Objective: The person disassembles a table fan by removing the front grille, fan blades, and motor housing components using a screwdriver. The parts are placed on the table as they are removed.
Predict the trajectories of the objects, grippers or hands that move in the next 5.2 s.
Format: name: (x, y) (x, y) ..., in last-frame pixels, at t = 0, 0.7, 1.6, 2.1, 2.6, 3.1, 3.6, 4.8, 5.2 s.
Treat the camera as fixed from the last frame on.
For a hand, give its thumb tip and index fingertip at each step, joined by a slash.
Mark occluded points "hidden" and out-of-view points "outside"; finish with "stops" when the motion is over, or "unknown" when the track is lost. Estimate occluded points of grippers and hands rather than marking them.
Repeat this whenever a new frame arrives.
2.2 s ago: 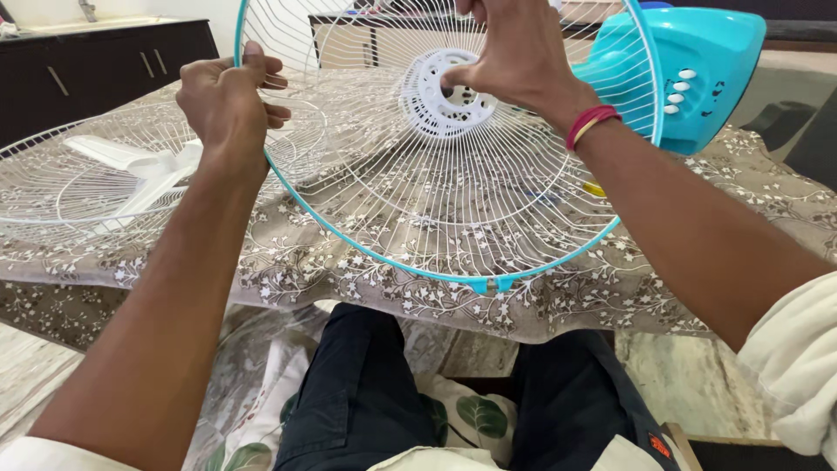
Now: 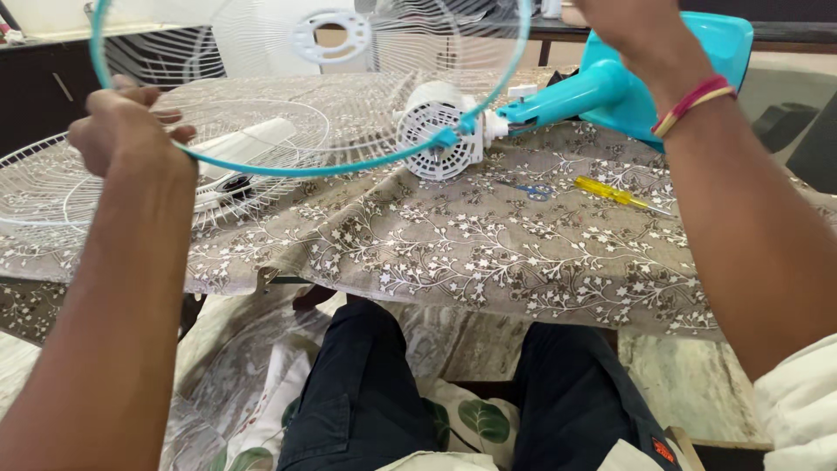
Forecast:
teal-rimmed wire fan grille: (327, 39) (166, 87) (171, 137) (182, 140) stops
left hand: (121, 98)/(145, 91) (22, 149)/(45, 144) (18, 129)/(42, 138) (344, 134)/(344, 116) (412, 155)/(401, 147) (420, 160)/(395, 143) (422, 145)/(402, 131) (403, 149)/(396, 95) (452, 150)/(391, 66)
right hand: (541, 1)/outside (476, 155)/(475, 130) (482, 145)/(493, 134) (488, 157)/(496, 160) (476, 160)/(482, 165) (478, 154)/(491, 159) (485, 138)/(514, 114) (462, 158)/(495, 54) (440, 169)/(473, 60)

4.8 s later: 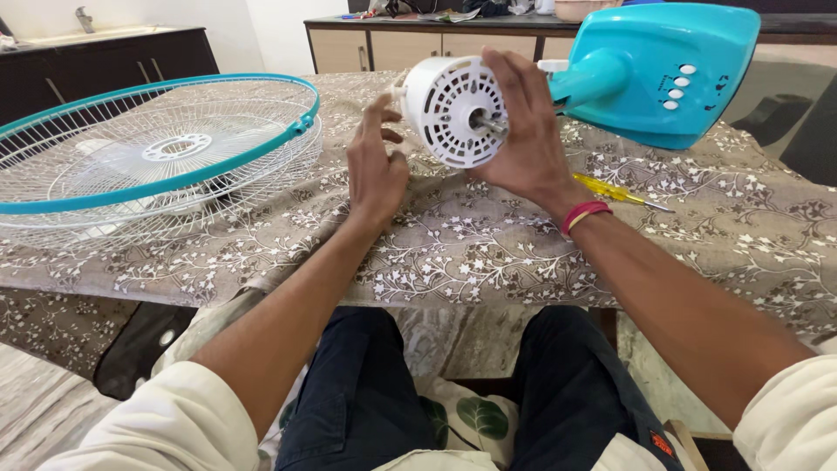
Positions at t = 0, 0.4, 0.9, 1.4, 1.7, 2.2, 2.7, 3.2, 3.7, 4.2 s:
teal fan body with motor: (588, 81) (572, 82) (570, 82) (603, 67) (605, 65) (605, 59) (604, 60) (601, 57) (580, 76) (581, 73)
left hand: (397, 149)/(389, 95) (446, 150)/(381, 66) (448, 167)/(397, 82) (463, 178)/(405, 76) (458, 179)/(415, 89) (455, 179)/(412, 90) (454, 186)/(416, 95) (456, 181)/(412, 89) (452, 185)/(417, 109) (448, 188)/(418, 108)
right hand: (456, 157)/(487, 52) (434, 169)/(464, 58) (470, 173)/(444, 68) (471, 131)/(472, 90) (473, 139)/(478, 103) (464, 128)/(432, 84) (466, 138)/(442, 98) (451, 122)/(416, 96) (433, 158)/(416, 109) (440, 161)/(422, 115)

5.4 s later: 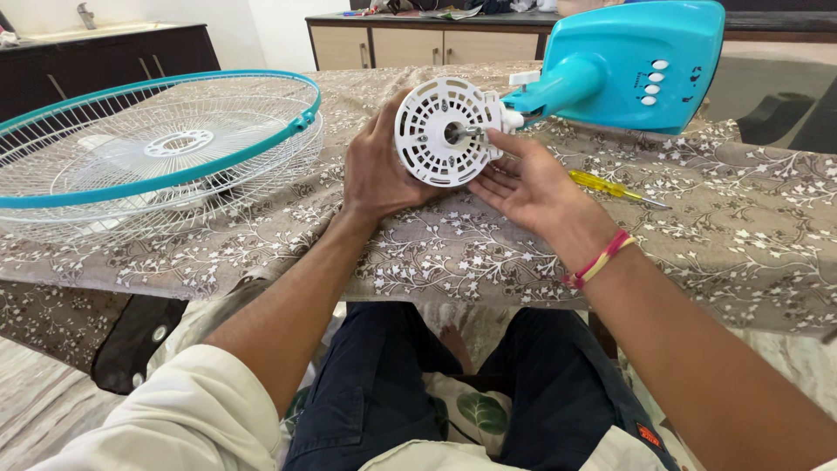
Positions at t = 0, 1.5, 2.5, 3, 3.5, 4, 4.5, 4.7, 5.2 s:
teal fan body with motor: (570, 84) (568, 82) (570, 82) (569, 82) (573, 82) (567, 79) (564, 76) (584, 70) (578, 69)
white cylindrical motor cover: (411, 99) (407, 90) (396, 131) (402, 135) (406, 136) (419, 132) (418, 107) (413, 136) (419, 147)
left hand: (459, 176)/(409, 88) (456, 166)/(404, 81) (438, 160)/(399, 79) (439, 170)/(407, 76) (444, 165)/(413, 78) (445, 164)/(412, 82) (454, 153)/(412, 84) (460, 180)/(416, 93) (459, 193)/(429, 105)
right hand: (492, 134)/(487, 148) (470, 135)/(476, 136) (448, 147)/(444, 157) (455, 156)/(448, 166) (442, 137)/(440, 156) (448, 133)/(452, 145) (388, 135)/(392, 142) (420, 107)/(401, 54) (453, 162)/(433, 115)

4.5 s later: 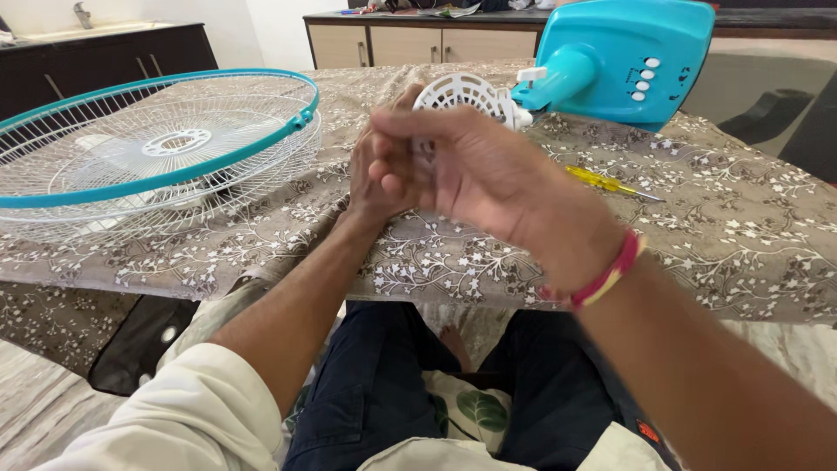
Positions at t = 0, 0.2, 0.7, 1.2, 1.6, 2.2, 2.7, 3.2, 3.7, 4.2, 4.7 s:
teal fan body with motor: (565, 73) (585, 68) (578, 66) (573, 71) (570, 74) (571, 78) (566, 81) (568, 84) (574, 79) (572, 81) (565, 80)
white cylindrical motor cover: (418, 105) (413, 133) (417, 144) (425, 157) (419, 150) (410, 130) (413, 132) (422, 123) (414, 108) (407, 112) (392, 118)
left hand: (454, 151)/(413, 81) (460, 178)/(416, 91) (459, 191)/(429, 103) (462, 191)/(436, 108) (460, 185)/(419, 93) (391, 156)/(366, 124) (374, 128)/(387, 137) (371, 108)/(407, 136) (367, 109)/(396, 111) (366, 114)/(395, 99) (364, 124)/(380, 110)
right hand: (389, 132)/(393, 139) (420, 104)/(401, 51) (454, 160)/(433, 112) (463, 179)/(453, 135) (455, 174)/(442, 128) (444, 161)/(462, 117) (422, 204)/(464, 112) (430, 199)/(484, 124) (434, 176)/(496, 100) (433, 177)/(488, 109) (433, 177)/(474, 113)

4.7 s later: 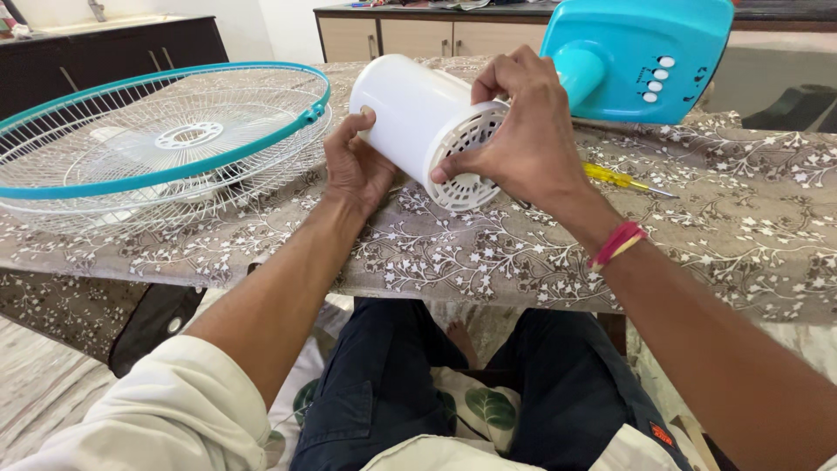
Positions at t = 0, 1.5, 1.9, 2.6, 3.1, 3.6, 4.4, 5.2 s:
teal fan body with motor: (578, 73) (579, 84) (579, 82) (579, 87) (579, 88) (577, 88) (577, 84) (571, 92)
white cylindrical motor cover: (403, 113) (402, 102) (440, 91) (449, 86) (441, 90) (413, 105) (382, 27) (371, 83)
left hand: (374, 119)/(388, 106) (357, 63)/(389, 69) (396, 65)/(374, 66) (435, 103)/(426, 85) (414, 101)/(409, 90) (382, 36)/(385, 50) (369, 57)/(374, 47) (359, 102)/(359, 101)
right hand: (442, 173)/(485, 107) (432, 187)/(464, 128) (430, 187)/(462, 131) (428, 181)/(458, 129) (426, 180)/(457, 127) (424, 181)/(456, 126) (424, 181)/(453, 127) (421, 174)/(433, 128)

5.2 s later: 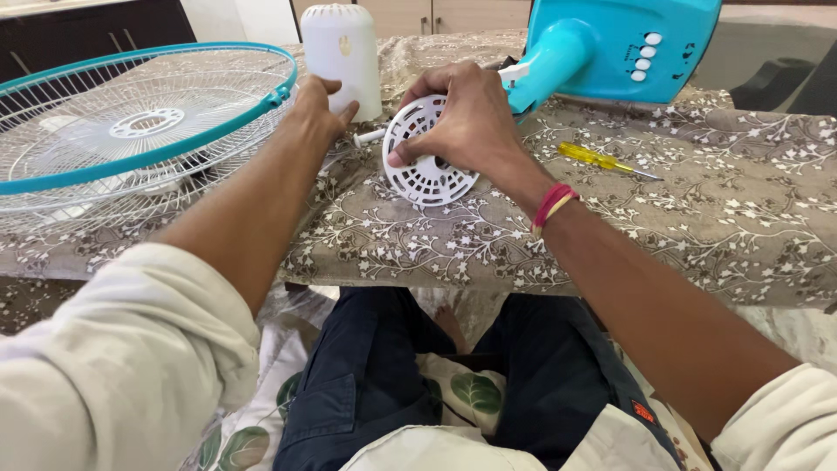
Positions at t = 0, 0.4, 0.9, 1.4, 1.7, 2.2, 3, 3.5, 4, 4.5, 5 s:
teal fan body with motor: (549, 65) (557, 61) (551, 59) (540, 62) (548, 61) (548, 66) (583, 75) (581, 75) (586, 79) (579, 86) (596, 76)
yellow screwdriver: (605, 161) (605, 161) (605, 161) (605, 161) (605, 161) (605, 161) (605, 161) (605, 161) (591, 166) (531, 8) (472, 26)
left hand: (334, 82)/(334, 81) (354, 54)/(373, 78) (367, 86)/(379, 107) (420, 96)/(398, 74) (441, 113)/(431, 88) (443, 129)/(437, 96) (436, 121)/(428, 89) (382, 92)/(380, 81) (452, 114)/(453, 84) (457, 159)/(466, 104) (438, 163)/(475, 100)
right hand: (398, 155)/(409, 107) (379, 124)/(395, 87) (365, 107)/(377, 85) (548, 75)/(563, 65) (566, 80)/(572, 94) (537, 52)/(525, 70) (562, 71)/(557, 113) (556, 115)/(580, 120) (595, 174)/(602, 162) outside (488, 30)/outside

